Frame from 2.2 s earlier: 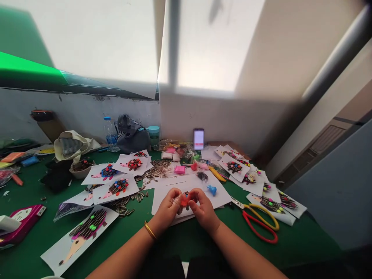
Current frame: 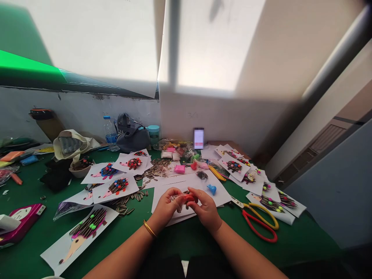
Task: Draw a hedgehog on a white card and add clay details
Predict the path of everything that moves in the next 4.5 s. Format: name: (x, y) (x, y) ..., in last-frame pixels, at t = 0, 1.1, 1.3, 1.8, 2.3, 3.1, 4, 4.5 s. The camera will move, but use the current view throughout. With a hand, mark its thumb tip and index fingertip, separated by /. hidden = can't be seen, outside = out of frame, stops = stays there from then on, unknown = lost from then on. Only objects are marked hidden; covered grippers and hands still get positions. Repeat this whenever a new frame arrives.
left hand: (185, 196)/(182, 198) (186, 198)/(184, 195) (186, 198)/(183, 199) (181, 193)/(176, 190) (180, 198)/(187, 193) (189, 201)/(189, 202) (185, 198)/(186, 196) (187, 200)/(189, 198)
right hand: (188, 203)/(186, 191) (192, 197)/(187, 195) (190, 199)/(187, 196) (193, 195)/(193, 193) (194, 193)/(192, 197) (194, 196)/(192, 198) (192, 197)/(191, 198) (191, 198)/(189, 198)

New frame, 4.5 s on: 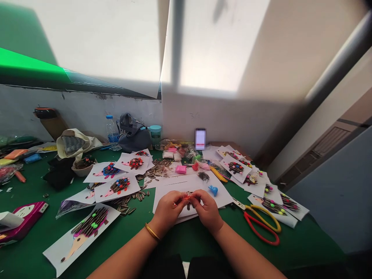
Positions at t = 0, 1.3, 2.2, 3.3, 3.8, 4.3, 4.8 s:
orange-red clay in clear plastic wrap: (188, 198) (191, 190) hidden (194, 176) stops
left hand: (189, 201)/(190, 199) (187, 192)/(187, 195) (185, 195)/(185, 198) (185, 194)/(185, 198) (173, 181)/(186, 185) (162, 174)/(185, 174) (158, 179)/(182, 174)
right hand: (193, 199)/(190, 199) (188, 192)/(187, 189) (189, 195)/(185, 194) (188, 192)/(182, 188) (184, 200)/(178, 190) (178, 234)/(174, 193) (167, 245)/(164, 201)

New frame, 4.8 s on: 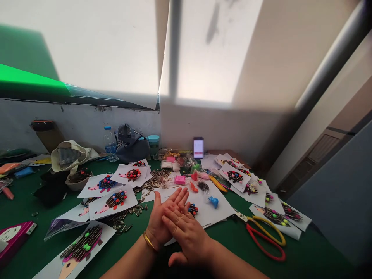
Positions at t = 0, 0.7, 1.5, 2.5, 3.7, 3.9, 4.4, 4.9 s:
left hand: (157, 192)/(182, 186) (155, 191)/(181, 185) (160, 191)/(183, 188) (160, 191)/(181, 187) (158, 191)/(180, 186) (159, 191)/(180, 186) (166, 193)/(188, 191) (191, 207)/(192, 208)
right hand: (168, 268)/(165, 216) (174, 244)/(170, 211) (173, 246)/(168, 216) (174, 241)/(168, 222) (175, 234)/(169, 219) (174, 235)/(169, 215) (178, 226)/(170, 217) (191, 210)/(189, 206)

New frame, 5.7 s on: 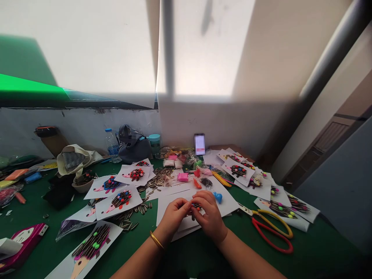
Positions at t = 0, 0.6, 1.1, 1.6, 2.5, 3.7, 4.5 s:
left hand: (193, 202)/(192, 209) (192, 200)/(193, 208) (193, 203)/(193, 209) (194, 204)/(189, 206) (191, 201)/(187, 199) (177, 195)/(178, 189) (168, 191)/(184, 186)
right hand: (194, 206)/(191, 203) (195, 205)/(191, 203) (195, 205)/(191, 202) (195, 205)/(191, 206) (196, 203)/(191, 200) (176, 253)/(169, 216) (172, 246)/(174, 200)

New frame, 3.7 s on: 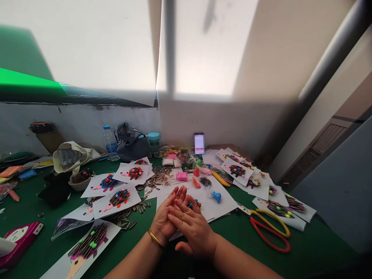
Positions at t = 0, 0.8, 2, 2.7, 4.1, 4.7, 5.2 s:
small piece of orange-red clay: hidden hidden hidden (181, 196) (191, 199) (190, 199) hidden
left hand: (176, 194)/(177, 188) (167, 190)/(183, 185) (167, 191)/(175, 182) (172, 191)/(185, 189) (163, 191)/(170, 188) unknown
right hand: (175, 252)/(168, 216) (172, 246)/(173, 199) (167, 245)/(168, 202) (186, 200)/(180, 197) (192, 198)/(190, 198) (192, 199)/(189, 200) (191, 194)/(187, 195)

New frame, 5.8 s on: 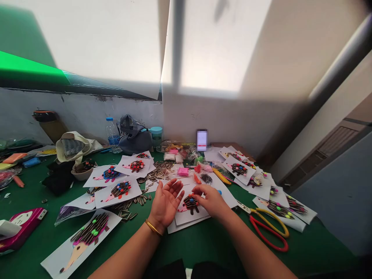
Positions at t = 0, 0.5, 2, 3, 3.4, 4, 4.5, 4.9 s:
left hand: (163, 181)/(174, 179) (161, 183)/(170, 181) (161, 183)/(169, 182) (183, 203)/(189, 205) (185, 206)/(188, 205) (184, 200)/(187, 197) (183, 202)/(191, 197) (183, 201)/(187, 201)
right hand: (194, 195)/(191, 194) (200, 198)/(198, 200) (191, 199)/(188, 201) (190, 200)/(188, 202) (207, 192)/(201, 190) (210, 196)/(202, 190) stops

